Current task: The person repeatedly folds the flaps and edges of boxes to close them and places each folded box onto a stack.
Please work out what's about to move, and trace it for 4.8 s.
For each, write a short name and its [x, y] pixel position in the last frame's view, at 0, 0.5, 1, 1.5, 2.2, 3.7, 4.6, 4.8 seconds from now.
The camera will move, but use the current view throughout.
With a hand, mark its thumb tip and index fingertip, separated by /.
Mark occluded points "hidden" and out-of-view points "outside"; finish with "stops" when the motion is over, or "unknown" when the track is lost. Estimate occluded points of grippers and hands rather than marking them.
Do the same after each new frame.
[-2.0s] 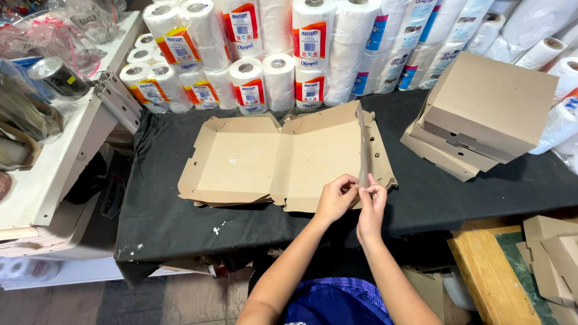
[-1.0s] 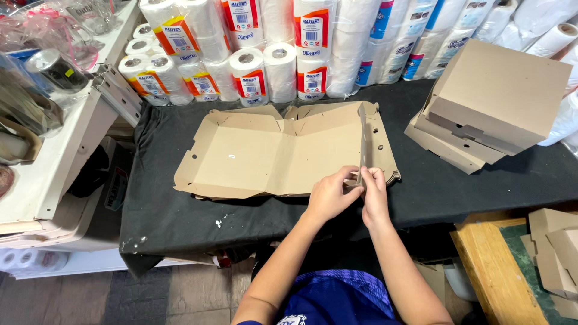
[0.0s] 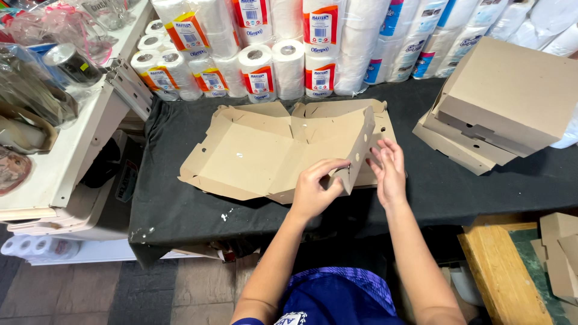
brown cardboard pizza box: [287, 152] [278, 159] [265, 161] [265, 161] [269, 159] [293, 145] [297, 140] [299, 140]
left hand: [341, 180]/[349, 163] [281, 185]/[296, 180] [252, 179]/[266, 176] [256, 172]/[269, 173] [298, 203]/[273, 158] [302, 176]/[306, 165] [299, 181]/[301, 165] [303, 177]/[304, 171]
right hand: [383, 151]/[385, 138] [368, 133]/[363, 127] [354, 129]/[349, 129] [359, 130]/[337, 144] [371, 124]/[351, 129] [311, 179]/[337, 148] [322, 167]/[352, 146] [318, 169]/[346, 147]

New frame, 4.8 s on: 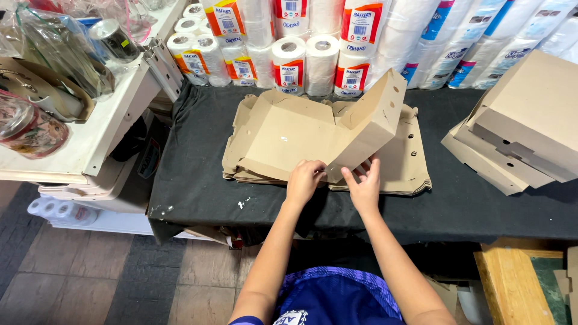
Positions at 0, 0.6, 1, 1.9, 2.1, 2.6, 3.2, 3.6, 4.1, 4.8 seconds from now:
brown cardboard pizza box: [325, 137] [325, 136] [328, 135] [317, 125] [317, 125] [315, 130] [324, 136] [326, 138] stops
left hand: [324, 175]/[326, 169] [339, 173]/[333, 174] [350, 167]/[346, 166] [343, 155]/[338, 155] [344, 156]/[340, 158] [342, 168]/[337, 168] [346, 177]/[346, 175] [347, 178]/[345, 177] [349, 180]/[344, 178] [361, 173]/[351, 154]
right hand: [342, 169]/[373, 150] [331, 181]/[363, 153] [345, 174]/[374, 147] [350, 164]/[365, 140] [348, 163]/[365, 140] [345, 170]/[358, 146] [349, 181]/[371, 158] [349, 180]/[368, 167] stops

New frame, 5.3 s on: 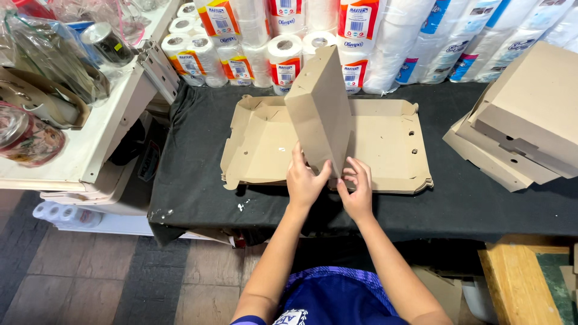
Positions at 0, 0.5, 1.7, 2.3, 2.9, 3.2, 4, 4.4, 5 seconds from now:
brown cardboard pizza box: [312, 126] [300, 130] [345, 138] [353, 152] [360, 157] [362, 159] stops
left hand: [331, 164]/[302, 141] [268, 162]/[255, 147] [259, 159]/[241, 147] [345, 184]/[337, 149] [349, 189]/[336, 151] [349, 189]/[335, 152] [353, 191]/[348, 157] [352, 189]/[357, 162] [360, 197]/[358, 165]
right hand: [340, 178]/[350, 157] [375, 146]/[386, 130] [360, 165]/[381, 132] [358, 165]/[348, 152] [368, 164]/[380, 156] [370, 164]/[384, 158] [369, 168]/[377, 166] [380, 160]/[383, 167] [375, 162]/[380, 167]

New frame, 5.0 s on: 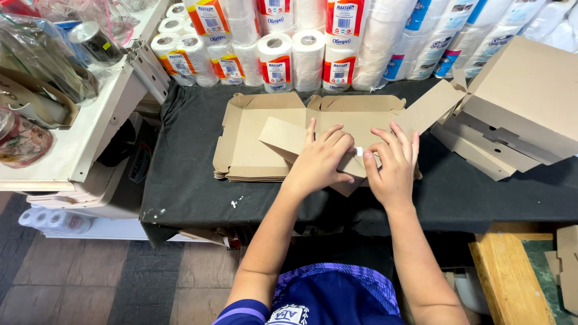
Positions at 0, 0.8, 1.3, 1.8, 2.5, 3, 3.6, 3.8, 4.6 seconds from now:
brown cardboard pizza box: [354, 149] [352, 149] [351, 149] [351, 151] [366, 163] [372, 169] [374, 163] [366, 155] [343, 135]
left hand: [350, 185]/[347, 154] [352, 181]/[344, 143] [355, 185]/[348, 145] [354, 186]/[344, 147] [346, 181]/[334, 161] [382, 201]/[382, 160] [374, 196]/[380, 149] [352, 182]/[349, 138] [286, 148]/[282, 125]
right hand: [364, 150]/[368, 155] [356, 158]/[363, 150] [371, 151]/[357, 155] [373, 152]/[368, 151] [460, 111]/[469, 94] [462, 141]/[468, 126] [483, 139]/[466, 122] [471, 134]/[461, 115] [418, 132]/[420, 109]

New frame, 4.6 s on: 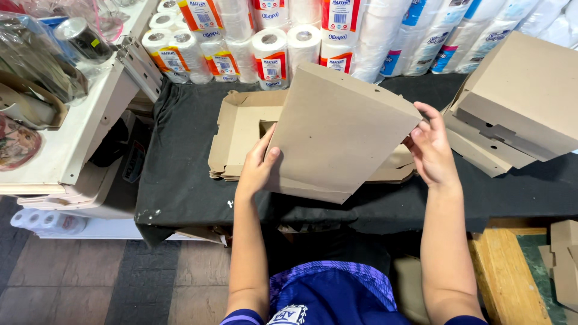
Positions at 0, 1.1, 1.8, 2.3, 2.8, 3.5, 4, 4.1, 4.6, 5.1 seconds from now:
brown cardboard pizza box: [339, 134] [329, 134] [333, 137] [328, 138] [326, 136] [323, 134] [313, 140] [312, 141] [308, 136] [315, 137]
left hand: [281, 148]/[277, 124] [359, 166]/[343, 123] [357, 169]/[349, 126] [355, 167]/[341, 128] [350, 166]/[336, 133] [345, 167]/[329, 135] [305, 169]/[278, 143] [296, 169]/[268, 144] [277, 169]/[251, 146] [305, 173]/[276, 147]
right hand: [415, 130]/[417, 107] [358, 151]/[362, 132] [367, 145]/[369, 136] [364, 148]/[366, 139] [358, 149]/[361, 138] [359, 144]/[363, 133] [376, 139]/[384, 130] [380, 142]/[391, 132] [375, 149]/[383, 137] [346, 161]/[362, 137]

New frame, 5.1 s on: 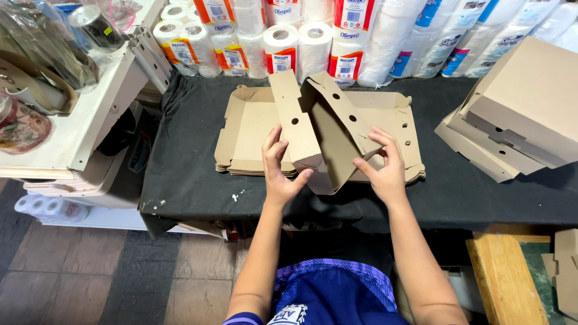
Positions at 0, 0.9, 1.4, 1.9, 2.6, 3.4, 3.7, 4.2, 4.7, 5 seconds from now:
brown cardboard pizza box: [323, 134] [307, 134] [313, 127] [307, 128] [324, 133] [407, 142] [468, 128] [511, 118] outside outside
left hand: [312, 169]/[285, 142] [250, 169]/[241, 154] [296, 172]/[285, 153] [307, 168]/[296, 148] [314, 165]/[285, 146] [401, 204]/[421, 206] [419, 171]/[437, 173] [424, 165]/[442, 166] [458, 174]/[486, 154] [461, 173]/[481, 154]
right hand: [353, 159]/[371, 136] [368, 136]/[387, 119] [334, 152]/[361, 131] [320, 163]/[322, 147] [349, 158]/[340, 138] [494, 172]/[479, 163] [534, 185]/[528, 187] [569, 194]/[563, 192] outside outside

